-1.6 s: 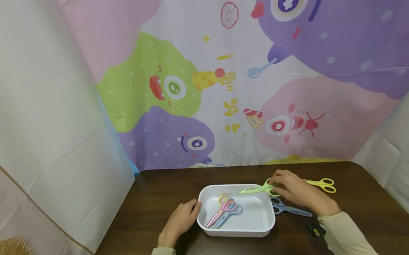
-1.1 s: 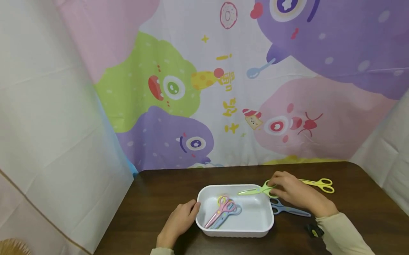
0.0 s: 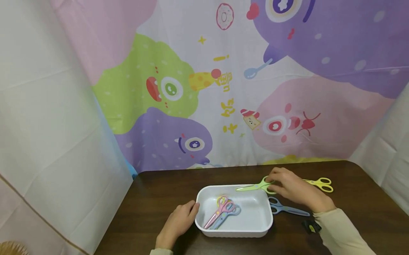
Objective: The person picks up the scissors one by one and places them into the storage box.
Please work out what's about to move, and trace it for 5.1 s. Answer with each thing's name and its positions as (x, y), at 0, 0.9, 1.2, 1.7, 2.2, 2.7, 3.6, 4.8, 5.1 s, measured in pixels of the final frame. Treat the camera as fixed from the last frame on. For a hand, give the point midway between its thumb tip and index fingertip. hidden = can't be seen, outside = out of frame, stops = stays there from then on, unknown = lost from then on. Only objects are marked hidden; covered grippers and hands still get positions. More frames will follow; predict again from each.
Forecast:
light green scissors: (257, 187) (253, 187) (251, 188) (248, 188) (245, 189) (239, 191) hidden (232, 195) (230, 196)

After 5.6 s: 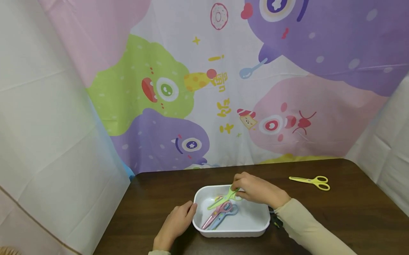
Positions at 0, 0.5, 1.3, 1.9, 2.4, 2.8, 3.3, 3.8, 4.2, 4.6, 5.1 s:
light green scissors: (225, 199) (224, 201) (221, 205) (220, 205) (219, 206) (218, 206) (217, 208) (215, 208) stops
right hand: (230, 191) (229, 192) (226, 195) (225, 195) (224, 194) (222, 195) (221, 197) (220, 197) (218, 199) (217, 199) (214, 198)

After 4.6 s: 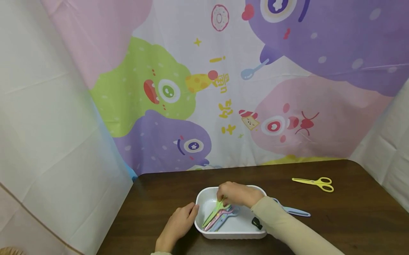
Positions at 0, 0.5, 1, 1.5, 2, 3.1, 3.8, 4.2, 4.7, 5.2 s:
right hand: (219, 200) (216, 199) (215, 198) (217, 195) (221, 192) (236, 185) (246, 182) (254, 181) (263, 182) (267, 186)

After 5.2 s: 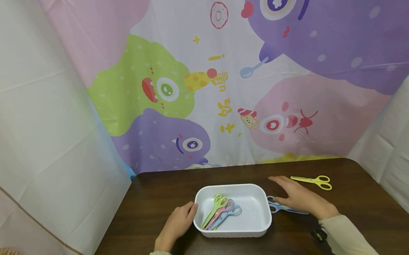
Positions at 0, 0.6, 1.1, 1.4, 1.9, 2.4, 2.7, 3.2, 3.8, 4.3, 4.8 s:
blue scissors: (284, 208) (284, 208) (284, 208) (284, 208) (282, 208) (281, 208) (282, 208) (282, 206) (291, 205) (297, 204) (297, 205)
right hand: (266, 185) (270, 188) (274, 194) (275, 198) (273, 204) (275, 205) (277, 204) (280, 203) (286, 202) (290, 202) (290, 200)

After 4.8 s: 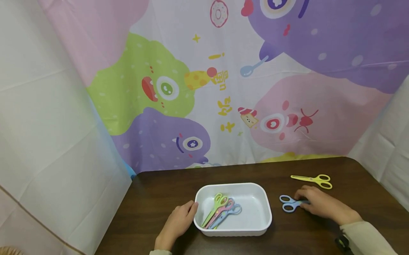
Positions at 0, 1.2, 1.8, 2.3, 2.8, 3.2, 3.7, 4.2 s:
blue scissors: (297, 203) (297, 204) (292, 204) (290, 205) (291, 207) (298, 204) (310, 197) (306, 194)
right hand: (290, 199) (283, 197) (276, 201) (273, 201) (273, 203) (275, 205) (285, 207) (287, 209)

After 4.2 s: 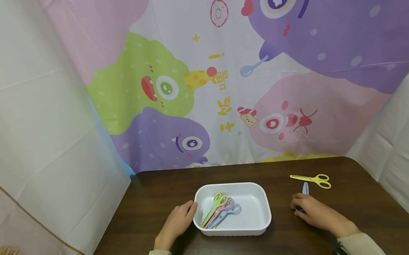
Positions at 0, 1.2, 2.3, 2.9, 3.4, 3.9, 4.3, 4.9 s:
right hand: (286, 208) (294, 196) (301, 200) (300, 203) (301, 196) stops

